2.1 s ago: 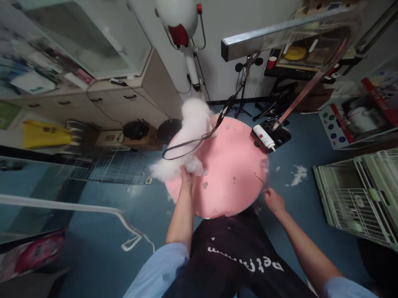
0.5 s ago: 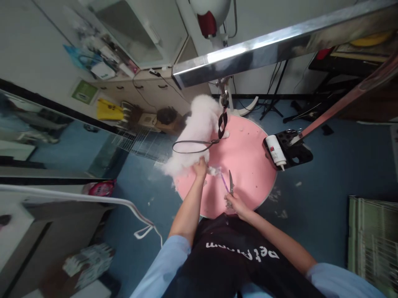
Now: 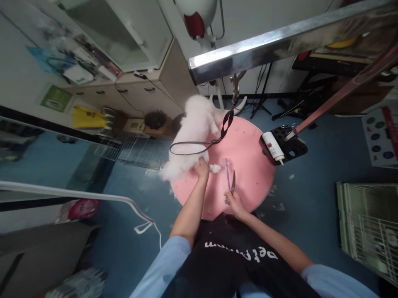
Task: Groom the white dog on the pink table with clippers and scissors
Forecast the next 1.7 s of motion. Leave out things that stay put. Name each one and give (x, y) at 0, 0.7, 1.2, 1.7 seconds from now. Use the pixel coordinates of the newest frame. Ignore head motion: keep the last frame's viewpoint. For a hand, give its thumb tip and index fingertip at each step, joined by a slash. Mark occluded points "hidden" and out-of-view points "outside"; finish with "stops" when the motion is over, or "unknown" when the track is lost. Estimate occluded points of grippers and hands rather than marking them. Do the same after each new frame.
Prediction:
purple metal grooming comb: (227, 176) (236, 183) stops
silver grooming scissors: (233, 185) (233, 184) (226, 177) (227, 178)
left hand: (200, 157)/(207, 162) (196, 153)/(202, 159) stops
right hand: (223, 192)/(225, 197) (232, 191)/(234, 196) (238, 184)/(235, 184) (240, 185)/(235, 184)

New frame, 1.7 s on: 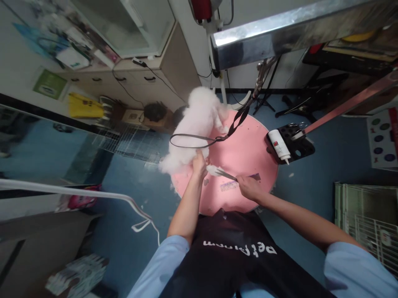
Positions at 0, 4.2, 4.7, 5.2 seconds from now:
white fluffy dog: (194, 131) (209, 141) (210, 133) (211, 130)
purple metal grooming comb: (240, 182) (230, 210) (200, 209) (186, 220)
silver grooming scissors: (229, 175) (232, 218) (205, 222) (186, 226)
left hand: (197, 147)/(205, 154) (205, 173)/(211, 164) (226, 179)/(230, 178) (234, 189)/(232, 188)
right hand: (242, 184)/(238, 181) (233, 228)/(231, 226) (198, 219)/(197, 222) (189, 221)/(189, 218)

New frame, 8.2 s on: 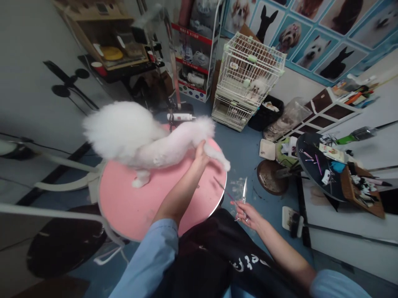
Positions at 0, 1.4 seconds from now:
purple metal grooming comb: (225, 190) (214, 193)
silver grooming scissors: (244, 199) (239, 178)
right hand: (234, 200)/(231, 201) (250, 194)/(240, 190)

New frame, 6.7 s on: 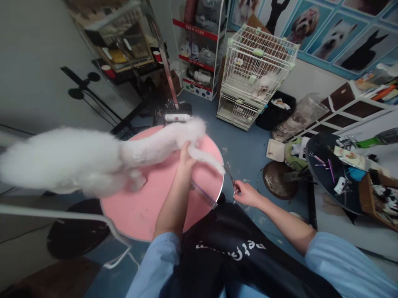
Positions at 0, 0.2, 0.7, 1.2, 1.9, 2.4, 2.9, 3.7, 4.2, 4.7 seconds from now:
white fluffy dog: (121, 156) (121, 156) (117, 155) (116, 154) (115, 156) (126, 157) (136, 158) (138, 148) stops
purple metal grooming comb: (203, 195) (203, 195) (203, 195) (203, 195) (203, 195) (193, 191) (200, 181) (210, 166) stops
silver grooming scissors: (232, 180) (232, 180) (220, 174) (219, 175) (220, 190) (199, 205) (212, 160) (213, 174) (198, 161) (193, 144)
left hand: (190, 140)/(192, 140) (190, 141)/(191, 140) (191, 142)/(192, 140) (190, 142)/(192, 142) (188, 147)/(193, 150) unknown
right hand: (237, 194)/(234, 191) (237, 195)/(232, 191) (225, 189)/(222, 185) (222, 192)/(219, 188) (220, 196)/(218, 190) (206, 203)/(206, 201) (215, 167)/(213, 168) (210, 176)/(212, 177) (198, 166)/(195, 165) (188, 151)/(194, 159)

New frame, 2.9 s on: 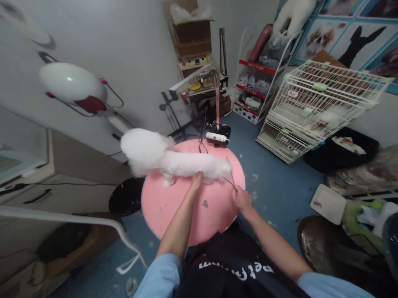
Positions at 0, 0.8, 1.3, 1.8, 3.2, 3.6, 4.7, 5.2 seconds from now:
white fluffy dog: (174, 161) (178, 154) (180, 152) (179, 153) (186, 153) (185, 150) (186, 150) hidden
purple metal grooming comb: (214, 201) (229, 190) stops
silver grooming scissors: (233, 185) (230, 199) (219, 181) (219, 164) (225, 172) (228, 179) (213, 176) (226, 180)
left hand: (203, 170)/(202, 173) (220, 153)/(218, 157) (209, 151)/(210, 156) (201, 178)/(212, 178) (213, 181)/(218, 187) (205, 196)/(208, 200) (180, 162)/(185, 164) unknown
right hand: (233, 194)/(231, 194) (226, 200)/(228, 202) (218, 185)/(216, 183) (211, 169)/(215, 178) (237, 170)/(231, 175) (242, 176)/(236, 179) (224, 169)/(224, 172) (231, 185)/(232, 188)

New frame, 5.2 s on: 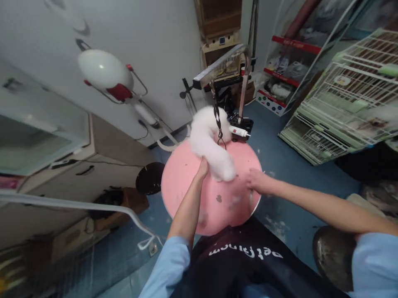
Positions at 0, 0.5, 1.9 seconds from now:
silver grooming scissors: (244, 179) (240, 171) (213, 174)
right hand: (250, 185)/(250, 188) (235, 171)/(235, 169) (206, 183)/(210, 180)

